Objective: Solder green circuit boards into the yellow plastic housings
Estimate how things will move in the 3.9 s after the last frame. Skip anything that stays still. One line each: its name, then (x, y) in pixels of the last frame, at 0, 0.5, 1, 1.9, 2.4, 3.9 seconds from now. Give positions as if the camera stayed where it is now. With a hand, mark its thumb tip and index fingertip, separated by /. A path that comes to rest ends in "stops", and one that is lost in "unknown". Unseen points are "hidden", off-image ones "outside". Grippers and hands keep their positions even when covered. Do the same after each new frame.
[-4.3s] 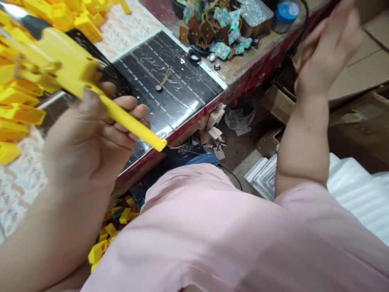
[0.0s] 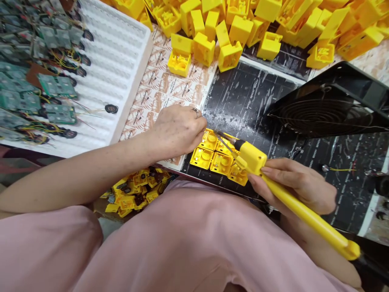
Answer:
yellow soldering gun: (263, 172) (278, 167) (305, 168) (246, 179) (254, 176) hidden
left hand: (198, 129)/(193, 132) (191, 132)/(191, 132) (194, 135)/(196, 136) (195, 136)/(192, 139) (195, 135)/(192, 137) (196, 132)/(192, 136)
right hand: (245, 175)/(254, 177) (260, 170)/(294, 143) (340, 173)/(288, 147) (229, 185)/(244, 188) (245, 182)/(251, 186) unknown

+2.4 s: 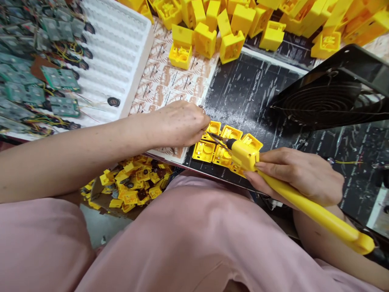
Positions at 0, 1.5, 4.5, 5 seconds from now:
yellow soldering gun: (258, 166) hidden (288, 169) (297, 174)
green circuit board with wires: (64, 106) (64, 106) hidden (55, 80)
left hand: (198, 128)/(195, 131) (199, 125)/(195, 129) (90, 108)/(98, 107) (108, 91)/(110, 91)

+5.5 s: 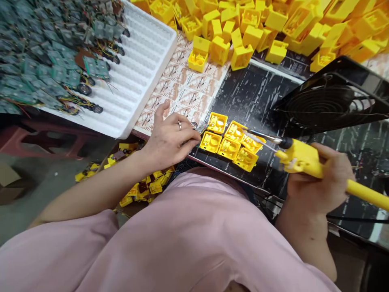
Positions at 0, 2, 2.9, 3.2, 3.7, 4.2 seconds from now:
yellow soldering gun: (316, 165) (274, 173) (265, 170) (254, 171) (269, 172) (258, 173)
left hand: (197, 136)/(197, 141) (202, 137)/(198, 137) (203, 133)/(201, 137) stops
right hand: (321, 159)/(310, 150) (257, 180)/(290, 166) (256, 172)/(269, 159) (241, 174)/(252, 177) (252, 175)/(260, 178) (241, 177)/(252, 174)

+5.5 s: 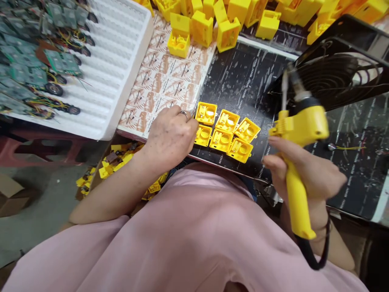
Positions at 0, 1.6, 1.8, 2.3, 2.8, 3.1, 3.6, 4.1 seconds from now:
yellow soldering gun: (298, 146) (292, 139) (316, 141) (321, 152) (267, 143) (261, 141) (279, 141) (278, 146)
green circuit board with wires: (63, 62) (9, 37) (98, 71) hidden hidden hidden hidden hidden
left hand: (192, 125)/(189, 135) outside/(33, 7) (129, 51)/(139, 53) (210, 109)/(208, 112) (211, 105)/(208, 110) (211, 106)/(209, 109) (210, 105)/(208, 109) (211, 109)/(207, 116)
right hand: (260, 153)/(260, 147) (274, 159)/(283, 131) (306, 151)/(367, 111) (321, 145)/(340, 128) (250, 144)/(264, 148) (246, 143)/(260, 151) (263, 139)/(281, 126) (262, 151)/(277, 143)

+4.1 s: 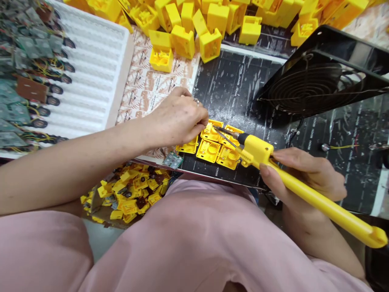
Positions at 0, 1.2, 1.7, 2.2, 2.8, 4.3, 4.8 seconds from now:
yellow soldering gun: (269, 162) hidden (288, 155) (303, 166) (286, 167) hidden (252, 194)
brown-backed circuit board with wires: (32, 89) (32, 89) (41, 94) (62, 106) (219, 183) hidden hidden
left hand: (202, 123)/(199, 128) (203, 126)/(201, 132) (76, 85)/(63, 86) (138, 104)/(141, 81) (253, 152)/(247, 155) (196, 147)/(197, 148) (198, 146)/(193, 149)

